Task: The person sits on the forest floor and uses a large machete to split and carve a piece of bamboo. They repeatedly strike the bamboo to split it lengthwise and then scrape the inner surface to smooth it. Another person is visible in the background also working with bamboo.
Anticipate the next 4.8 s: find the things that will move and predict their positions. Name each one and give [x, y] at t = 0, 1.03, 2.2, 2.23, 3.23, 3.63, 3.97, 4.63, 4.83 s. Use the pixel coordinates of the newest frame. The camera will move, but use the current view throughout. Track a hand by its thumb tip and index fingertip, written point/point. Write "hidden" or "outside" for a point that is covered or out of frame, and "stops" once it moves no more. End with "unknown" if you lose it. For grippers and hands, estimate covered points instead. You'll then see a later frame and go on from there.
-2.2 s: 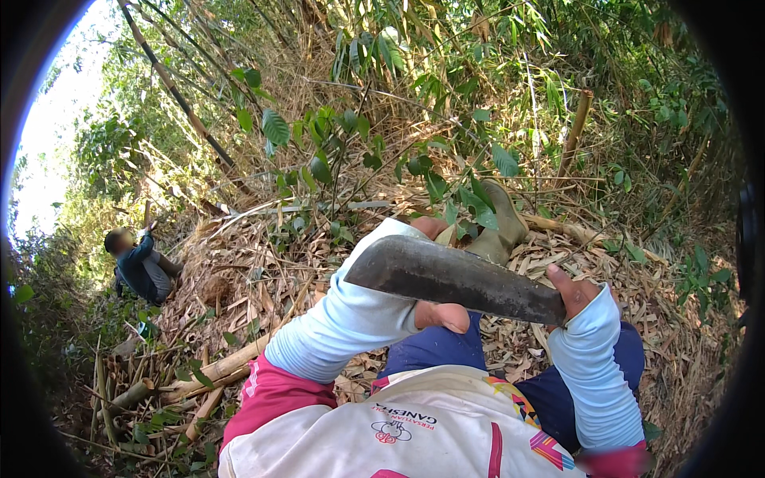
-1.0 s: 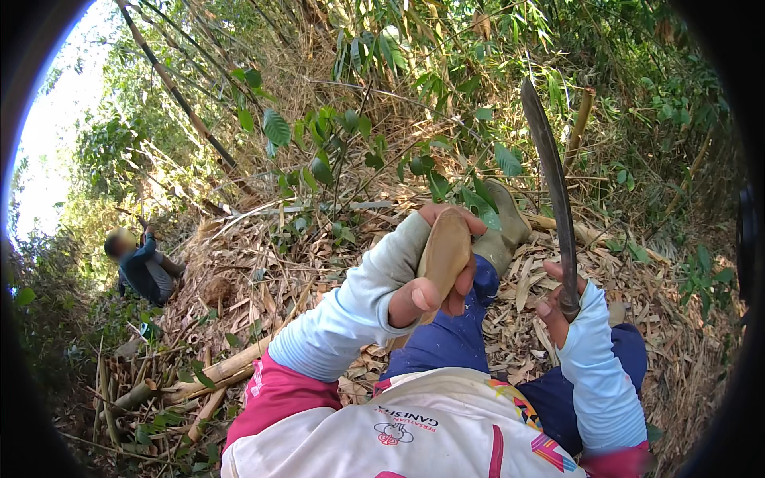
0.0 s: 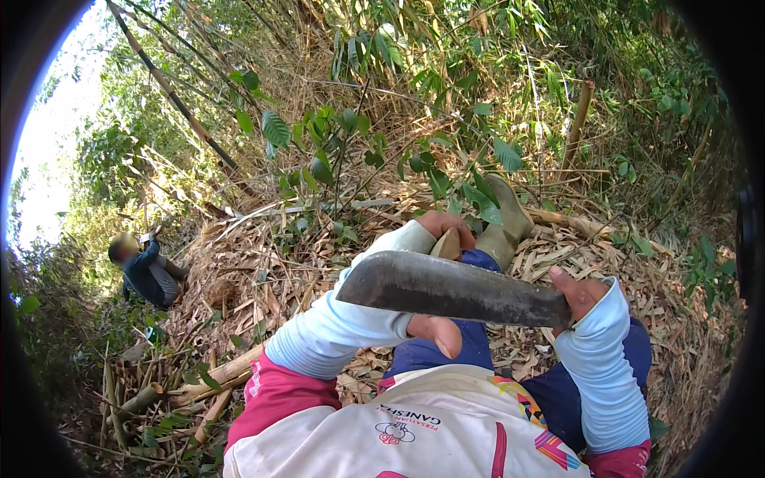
large dark-bladed machete: [464, 290] [459, 301] [460, 298] [459, 299] [500, 223] [559, 192] [519, 214] [458, 292] [459, 293]
carved spatula-shaped bamboo piece: [446, 249] [436, 260] [438, 259] [437, 260] [430, 274] [432, 276] [434, 286] [442, 251] [443, 251]
left hand: [449, 365]/[463, 243] [456, 365]/[452, 244] [459, 350]/[446, 243] [458, 350]/[446, 244] [450, 359]/[457, 255] [373, 333]/[465, 254] [382, 327]/[468, 246] [451, 356]/[474, 255] [454, 354]/[473, 285]
right hand: [564, 319]/[554, 273] [556, 312]/[549, 275] [557, 315]/[546, 275] [557, 316]/[546, 276] [536, 308]/[539, 268] [552, 294]/[556, 256] [550, 295]/[553, 262] [556, 319]/[539, 278] [557, 315]/[541, 277]

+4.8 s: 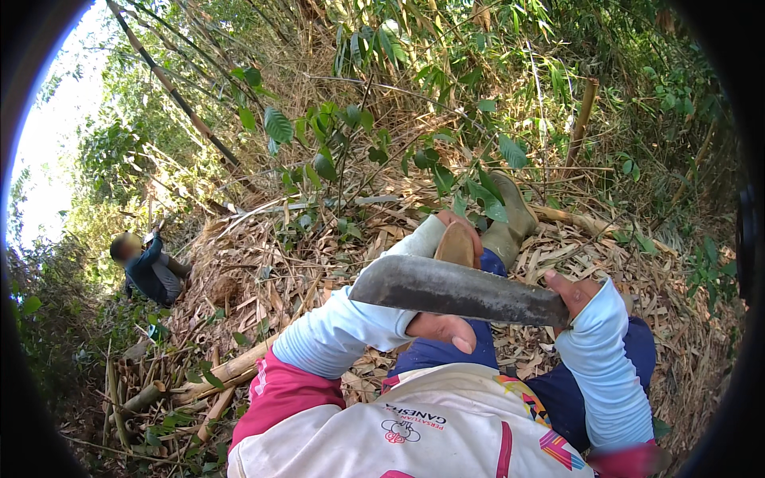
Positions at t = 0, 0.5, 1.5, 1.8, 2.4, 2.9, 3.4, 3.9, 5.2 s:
large dark-bladed machete: [466, 292] [468, 285] [467, 275] [471, 263] [464, 284] [463, 280] [460, 279] [465, 263] [579, 187]
carved spatula-shaped bamboo piece: [453, 251] [455, 247] [453, 240] [438, 284] [452, 247] [453, 245] [453, 244] [438, 282] [435, 273]
left hand: [463, 356]/[483, 285] [470, 343]/[485, 282] [475, 325]/[478, 270] [478, 324]/[480, 272] [472, 344]/[480, 282] [470, 352]/[475, 276] [466, 351]/[470, 270] [477, 303]/[465, 250] [331, 266]/[462, 210]
right hand: [564, 315]/[549, 277] [562, 316]/[551, 276] [556, 321]/[546, 273] [549, 324]/[543, 273] [557, 323]/[545, 276] [555, 324]/[542, 278] [546, 326]/[539, 278] [542, 323]/[538, 275] [552, 294]/[561, 256]

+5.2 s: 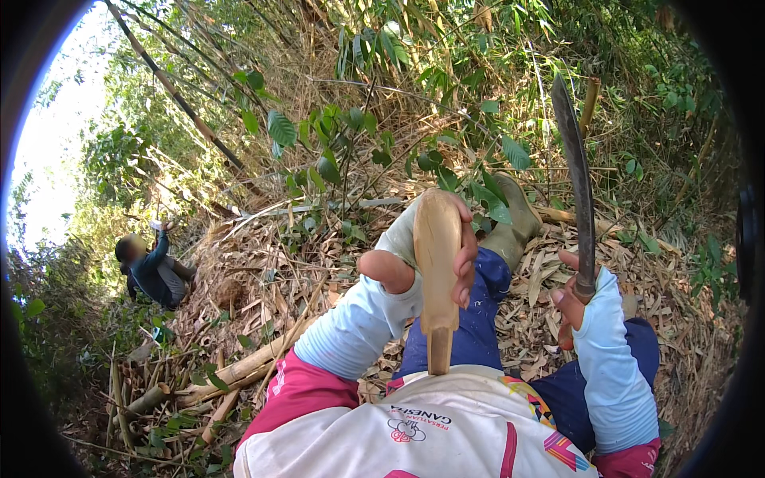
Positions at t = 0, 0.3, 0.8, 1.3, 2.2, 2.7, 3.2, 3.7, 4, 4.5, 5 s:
large dark-bladed machete: [582, 189] [577, 189] [567, 191] [557, 200] [480, 283] [480, 286] [480, 287] [478, 285] [483, 267] [473, 289] [473, 290]
carved spatula-shaped bamboo piece: [439, 277] [431, 268] [424, 269] [428, 273] [467, 252] [470, 254] [464, 254] [461, 253] [445, 294] [453, 256] [453, 258]
left hand: [335, 272]/[465, 214] [389, 231]/[448, 191] [419, 214]/[429, 178] [422, 219]/[435, 183] [467, 367]/[490, 262] [469, 373]/[483, 252] [480, 346]/[484, 271] [477, 343]/[481, 287] [482, 324]/[486, 279] [477, 350]/[463, 264] [475, 358]/[466, 250]
right hand: [556, 296]/[564, 258] [554, 298]/[562, 256] [550, 300]/[558, 259] [546, 307]/[553, 265] [571, 321]/[563, 274] [580, 314]/[568, 273] [574, 320]/[562, 273] [571, 319]/[558, 274] [570, 318]/[557, 273] [568, 317]/[557, 278] [564, 317]/[554, 279]

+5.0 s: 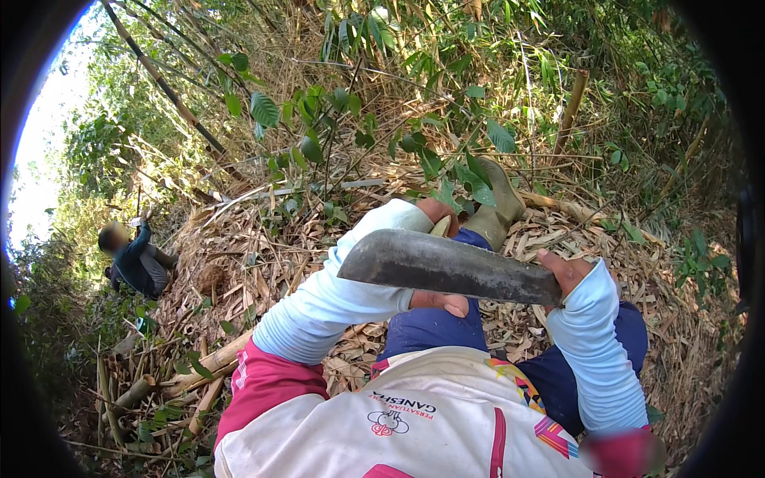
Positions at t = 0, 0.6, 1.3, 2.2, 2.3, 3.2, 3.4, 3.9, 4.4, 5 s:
large dark-bladed machete: [459, 266] [459, 265] [552, 174] [544, 180] [542, 180] [460, 259] [461, 258] [459, 254] [459, 250] [461, 241]
carved spatula-shaped bamboo piece: [441, 228] [440, 229] [427, 256] [421, 262] [421, 261] [435, 216] [435, 214] [435, 209] [432, 205] [421, 255]
left hand: [466, 331]/[453, 221] [465, 320]/[458, 240] [394, 310]/[463, 232] [312, 259]/[455, 212] [324, 255]/[457, 208] [427, 311]/[461, 236] [431, 318]/[459, 241] [445, 301]/[456, 243] [444, 284]/[440, 224] [433, 302]/[443, 220]
right hand: [552, 296]/[542, 255] [551, 303]/[540, 256] [538, 280]/[546, 245] [535, 282]/[542, 248] [536, 284]/[542, 249] [556, 301]/[543, 257] [554, 299]/[545, 256] [552, 301]/[542, 257] [548, 301]/[537, 260] [545, 300]/[535, 258]

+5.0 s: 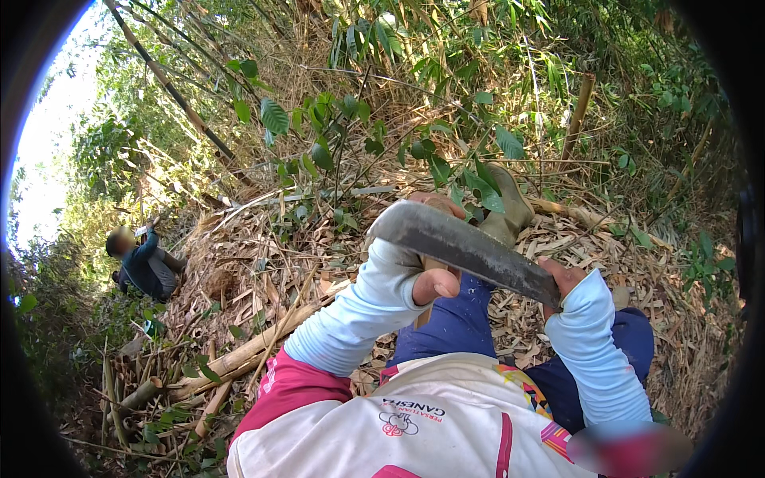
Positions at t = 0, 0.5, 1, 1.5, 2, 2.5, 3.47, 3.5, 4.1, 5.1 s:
large dark-bladed machete: [471, 249] [469, 270] [470, 263] [466, 263] [464, 261] [467, 258] [466, 270] [465, 270] [470, 253] [472, 255]
carved spatula-shaped bamboo piece: [433, 264] [440, 227] [444, 225] [441, 224] [438, 222] [435, 215] [432, 225] [432, 225] [426, 269] [419, 260]
left hand: [445, 310]/[455, 229] [443, 329]/[463, 247] [453, 336]/[463, 254] [455, 322]/[460, 255] [460, 296]/[453, 248] [462, 302]/[459, 248] [448, 321]/[454, 260] [448, 321]/[454, 260] [469, 304]/[456, 233] [460, 303]/[437, 210]
right hand: [553, 306]/[544, 266] [559, 303]/[552, 263] [561, 303]/[551, 265] [556, 306]/[544, 268] [552, 311]/[542, 269] [556, 305]/[544, 267] [555, 307]/[545, 270] [554, 307]/[545, 269] [555, 312]/[547, 270] [552, 314]/[545, 282]

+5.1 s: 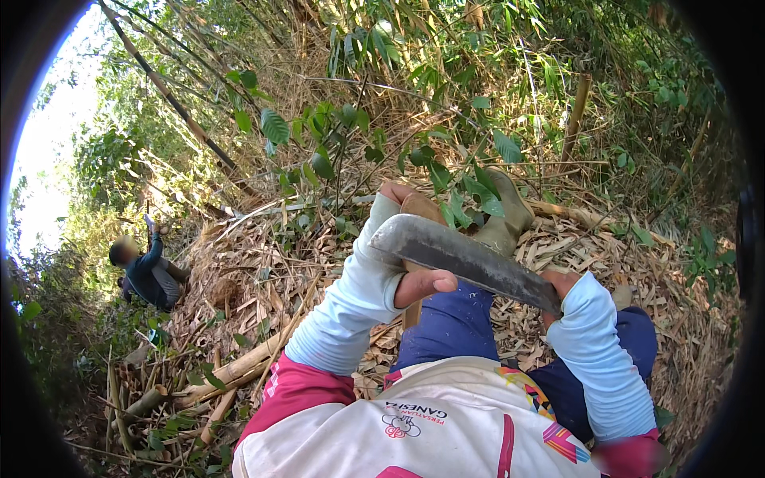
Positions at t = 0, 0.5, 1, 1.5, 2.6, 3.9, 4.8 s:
carved spatula-shaped bamboo piece: [416, 265] [423, 214] [405, 258] [408, 255] [431, 217] [425, 213] [421, 251]
left hand: [457, 306]/[432, 216] [436, 291]/[435, 212] [440, 267]/[438, 225] [444, 259]/[436, 229] [457, 283]/[448, 241] [461, 285]/[445, 234] [462, 260]/[449, 227]
right hand: [551, 315]/[544, 283] [561, 310]/[554, 275] [566, 305]/[556, 270] [560, 302]/[551, 275] [554, 301]/[546, 286] [550, 303]/[546, 277] [551, 303]/[549, 285]

